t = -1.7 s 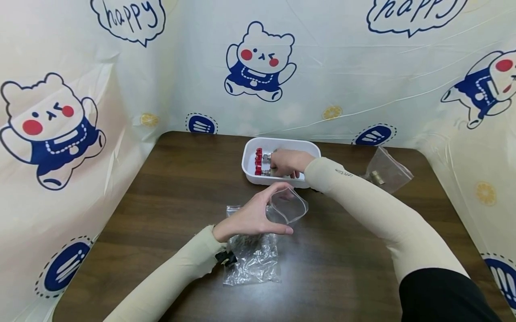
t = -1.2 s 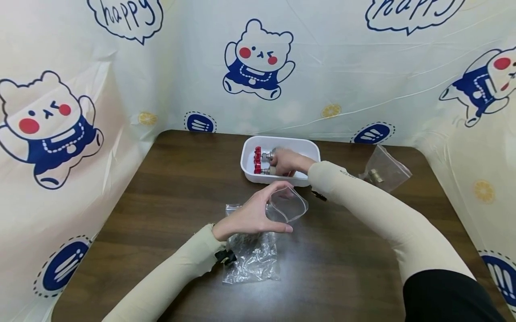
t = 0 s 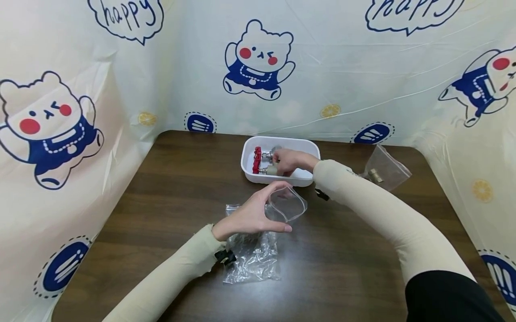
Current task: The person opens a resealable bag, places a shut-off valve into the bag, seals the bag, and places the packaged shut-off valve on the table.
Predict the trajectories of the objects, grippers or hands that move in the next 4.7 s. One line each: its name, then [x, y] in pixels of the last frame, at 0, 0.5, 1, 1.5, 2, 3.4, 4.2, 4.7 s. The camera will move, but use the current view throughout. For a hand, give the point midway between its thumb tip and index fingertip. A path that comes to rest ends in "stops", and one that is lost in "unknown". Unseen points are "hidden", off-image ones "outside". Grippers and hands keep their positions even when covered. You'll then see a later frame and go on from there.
beige shut-off valve with red handwheel: [268, 170] [268, 170] [269, 169] [270, 167] [276, 163] [291, 161] [299, 169] [296, 187]
right hand: [270, 170] [270, 171] [271, 169] [268, 165] [271, 161] [288, 151] [297, 154] [292, 170]

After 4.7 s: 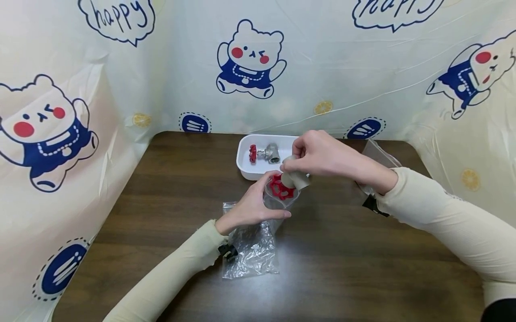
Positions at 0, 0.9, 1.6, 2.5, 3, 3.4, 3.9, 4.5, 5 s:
beige shut-off valve with red handwheel: [289, 182] [284, 189] [282, 192] [282, 195] [284, 198] [285, 198] [284, 204] [282, 213] [279, 218]
clear resealable bag: [277, 205] [279, 207] [279, 207] [279, 207] [281, 207] [284, 210] [283, 213] [281, 215] [280, 216]
left hand: [279, 193] [280, 194] [281, 192] [282, 189] [285, 187] [287, 185] [286, 186] [283, 190] [282, 190]
right hand: [285, 166] [279, 175] [276, 180] [272, 183] [275, 183] [277, 184] [277, 188] [273, 191] [274, 194]

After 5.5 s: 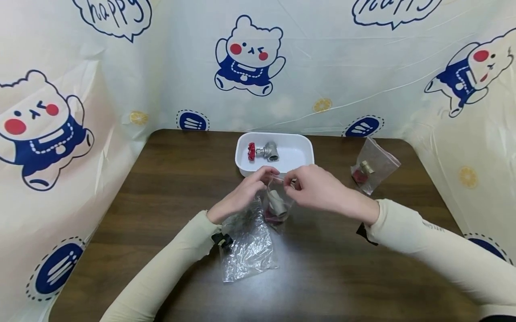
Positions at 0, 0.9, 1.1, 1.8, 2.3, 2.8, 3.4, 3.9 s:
left hand: [264, 178] [267, 182] [266, 182] [261, 188] stops
right hand: [279, 192] [287, 207] [293, 201] [301, 183] [266, 188] [264, 189] [269, 190] [271, 189]

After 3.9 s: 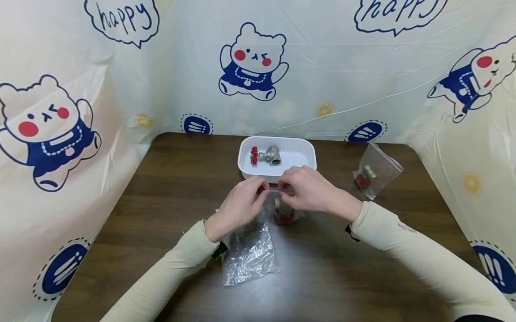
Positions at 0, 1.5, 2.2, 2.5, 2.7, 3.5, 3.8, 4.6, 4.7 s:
right hand: [273, 192] [276, 191] [280, 192] [283, 192] [283, 192] [289, 192] [291, 192] [299, 191] [299, 191]

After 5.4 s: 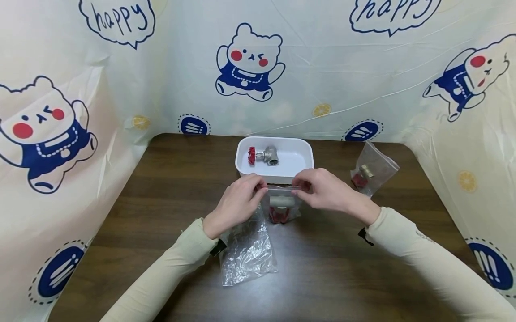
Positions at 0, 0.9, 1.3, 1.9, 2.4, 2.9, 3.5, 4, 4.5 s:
beige shut-off valve with red handwheel: [280, 208] [280, 208] [280, 208] [289, 201] [305, 192] [318, 189] [335, 180] [342, 180] [343, 180]
clear resealable bag: [283, 204] [283, 205] [283, 205] [291, 196] [308, 188] [321, 187] [339, 177] [346, 175] [346, 175]
right hand: [285, 192] [273, 193] [273, 193] [286, 186] [304, 178] [319, 173] [339, 165] [347, 162] [349, 162]

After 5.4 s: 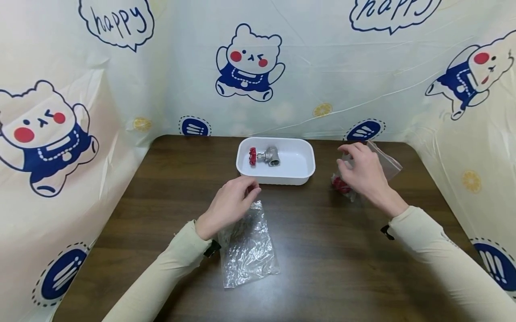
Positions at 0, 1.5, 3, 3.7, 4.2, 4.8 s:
empty clear resealable bag: [248, 245] [252, 244] [271, 241] stops
left hand: [251, 192] [246, 222] [268, 220] [262, 224] stops
right hand: [333, 156] [280, 199] [282, 203] [275, 202] [272, 206] [274, 207]

